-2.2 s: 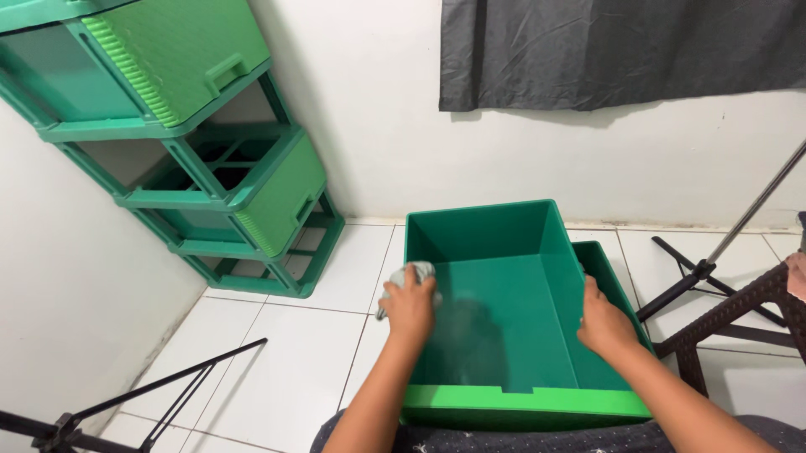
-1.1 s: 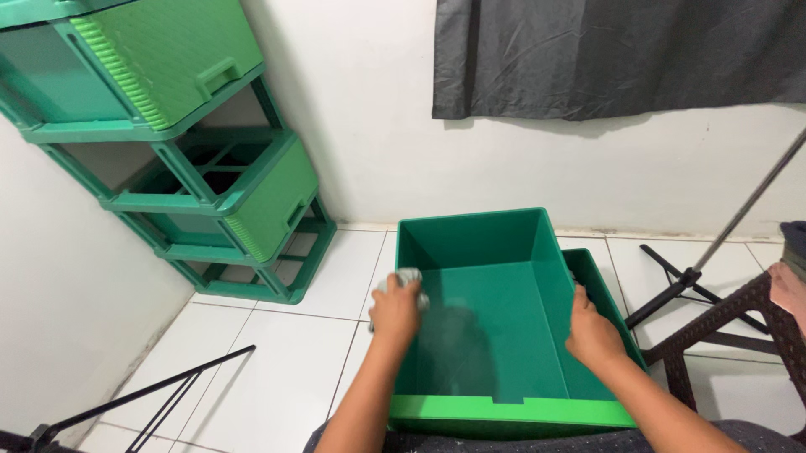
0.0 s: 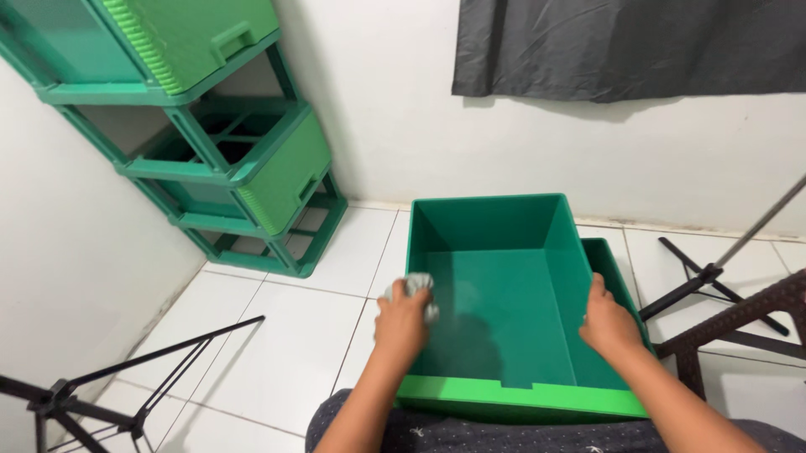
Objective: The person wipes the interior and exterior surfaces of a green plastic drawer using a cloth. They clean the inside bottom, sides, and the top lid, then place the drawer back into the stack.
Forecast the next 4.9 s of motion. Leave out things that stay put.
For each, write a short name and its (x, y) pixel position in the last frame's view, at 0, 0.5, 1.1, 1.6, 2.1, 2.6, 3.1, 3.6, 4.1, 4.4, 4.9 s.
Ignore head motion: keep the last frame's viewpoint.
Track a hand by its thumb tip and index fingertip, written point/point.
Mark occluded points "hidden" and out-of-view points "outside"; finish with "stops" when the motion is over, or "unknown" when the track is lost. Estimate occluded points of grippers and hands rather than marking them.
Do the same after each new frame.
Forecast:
crumpled grey cloth: (413, 293) (410, 207) (471, 190) (561, 204) (581, 258) (597, 332) (611, 369) (617, 370) (610, 359) (599, 344) (594, 357)
left hand: (419, 324)/(431, 300) (416, 224)/(418, 201) (484, 202)/(489, 181) (570, 224)/(583, 205) (585, 283)/(596, 261) (613, 361)/(615, 329) (629, 413)/(637, 380) (632, 411)/(627, 373) (626, 386)/(612, 354) (608, 346)/(589, 325) (607, 359)/(598, 346)
right hand: (589, 320)/(600, 272) (585, 313)/(593, 269) (578, 318)/(587, 273) (589, 323)/(591, 277) (585, 292)/(590, 284) (624, 276)/(596, 275) (610, 288)/(600, 293) (625, 315)/(610, 322) (635, 314)/(609, 324) (640, 310)/(612, 320) (633, 313)/(617, 320)

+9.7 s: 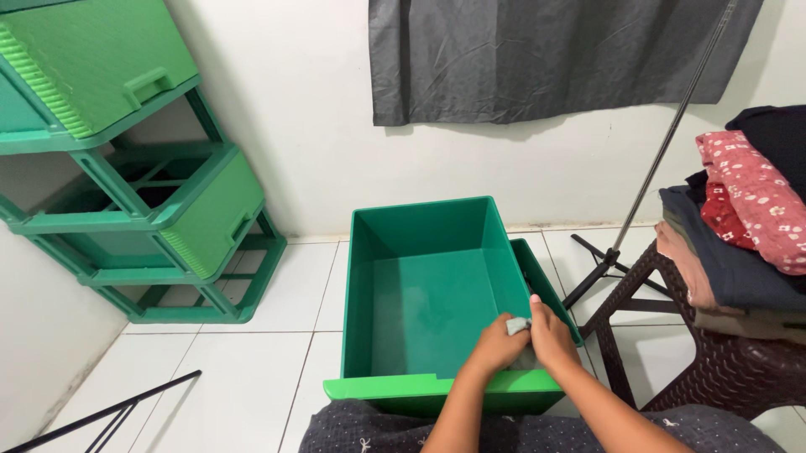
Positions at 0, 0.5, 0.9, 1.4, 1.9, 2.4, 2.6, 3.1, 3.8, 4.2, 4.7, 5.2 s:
green plastic drawer: (435, 306) (435, 304) (436, 304) (414, 276) (396, 245) (440, 267) (444, 272) (418, 291) (408, 302) (406, 300) (404, 302) (399, 299)
crumpled grey cloth: (520, 336) (525, 343) (516, 339) (474, 266) (456, 215) (448, 249) (438, 269) (408, 303) (219, 274) (374, 236) (313, 246) (338, 250)
left hand: (528, 332)/(517, 323) (533, 347)/(510, 336) (518, 327)/(507, 323) (479, 236)/(448, 242) (469, 181)/(427, 180) (440, 221)/(409, 196) (431, 248)/(402, 225) (400, 260)/(394, 249) (250, 276)/(218, 268) (385, 248)/(362, 229) (345, 252)/(328, 233) (374, 260)/(366, 242)
right hand: (537, 297)/(534, 305) (537, 301)/(534, 309) (525, 310)/(522, 306) (498, 279)/(500, 276) (491, 247)/(495, 227) (501, 257)/(482, 231) (497, 275)/(468, 252) (462, 273)/(434, 259) (420, 275)/(399, 266) (429, 271)/(411, 268) (424, 272)/(407, 266) (491, 224)/(487, 197)

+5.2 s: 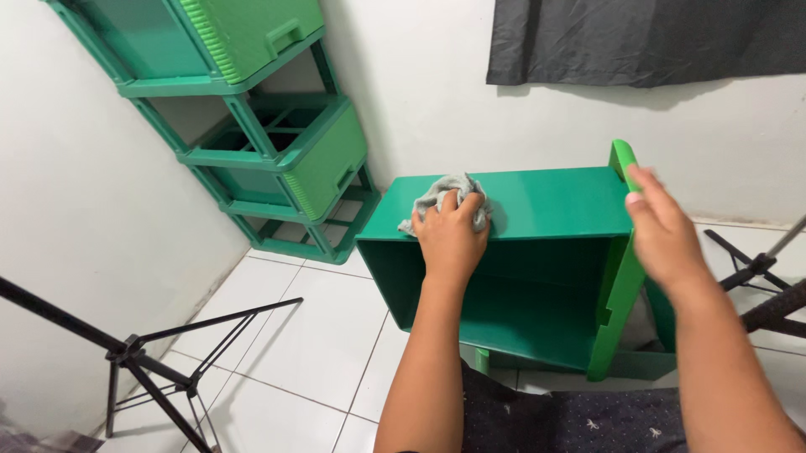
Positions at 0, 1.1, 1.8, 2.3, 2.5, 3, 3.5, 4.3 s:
green plastic drawer: (506, 262) (484, 258) (487, 252) (467, 258) (469, 255) (475, 257) (475, 263) (573, 262)
crumpled grey cloth: (450, 204) (567, 203) (546, 174) (386, 200) (421, 198) (516, 195) (348, 222) (431, 214)
left hand: (485, 218)/(479, 200) (591, 232)/(588, 205) (549, 183)/(548, 161) (408, 196)/(394, 181) (446, 188)/(433, 176) (516, 216)/(513, 190) (353, 219)/(337, 215) (437, 211)/(413, 193)
right hand: (630, 195)/(629, 165) (598, 211)/(599, 184) (580, 215)/(582, 208) (560, 220)/(555, 211) (569, 217)/(560, 207) (576, 216)/(566, 206) (582, 211)/(570, 199) (741, 212)/(718, 196)

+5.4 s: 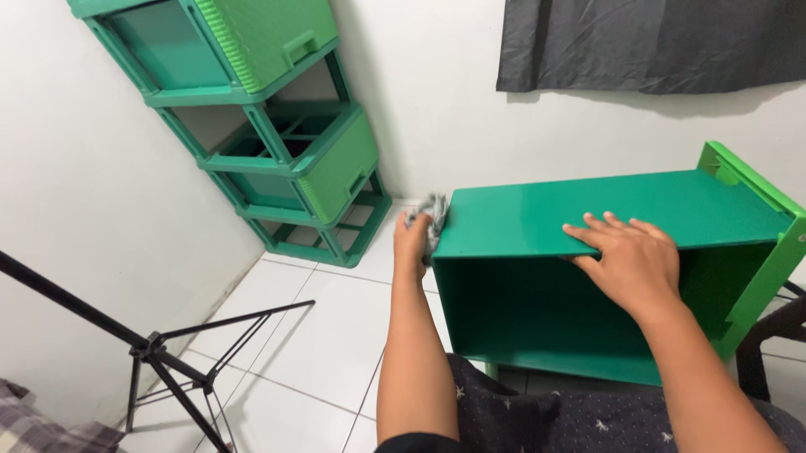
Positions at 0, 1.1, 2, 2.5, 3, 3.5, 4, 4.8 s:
green plastic drawer: (604, 264) (610, 260) (588, 261) (594, 258) (586, 262) (586, 263) (586, 261) (578, 259)
crumpled grey cloth: (429, 221) (455, 203) (479, 192) (574, 198) (588, 203) (600, 204) (604, 203) (730, 193)
left hand: (432, 219)/(426, 215) (462, 206)/(443, 190) (499, 205)/(473, 167) (602, 187)/(561, 168) (615, 233)/(590, 177) (610, 229)/(605, 181) (619, 226)/(616, 186) (757, 218)/(741, 181)
right hand: (570, 263)/(569, 233) (569, 260)/(580, 221) (563, 264)/(609, 186) (575, 259)/(618, 180) (632, 221)/(652, 183) (714, 205)/(707, 188) (788, 203)/(785, 189) (783, 210)/(781, 192)

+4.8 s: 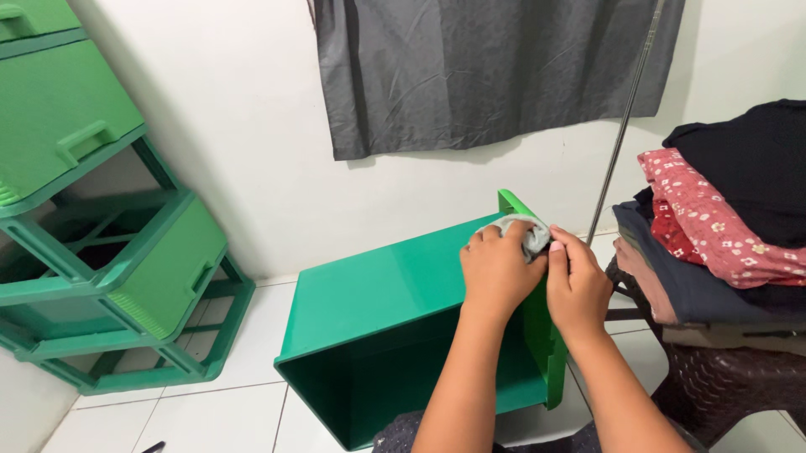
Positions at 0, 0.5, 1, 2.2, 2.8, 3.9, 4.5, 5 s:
crumpled grey cloth: (523, 235) (509, 239) (499, 244) (504, 242) (513, 243) (507, 240) (478, 254) (400, 262)
left hand: (545, 253)/(527, 224) (522, 252)/(517, 230) (533, 241)/(520, 229) (530, 238)/(495, 213) (548, 258)/(524, 228) (544, 261)/(535, 253) (482, 279)/(486, 268) (419, 268)/(417, 263)
right hand: (557, 245)/(553, 230) (554, 244)/(549, 230) (554, 244)/(550, 230) (552, 245)/(548, 233) (552, 244)/(545, 231) (553, 245)/(541, 235) (553, 251)/(537, 243) (551, 251)/(532, 244)

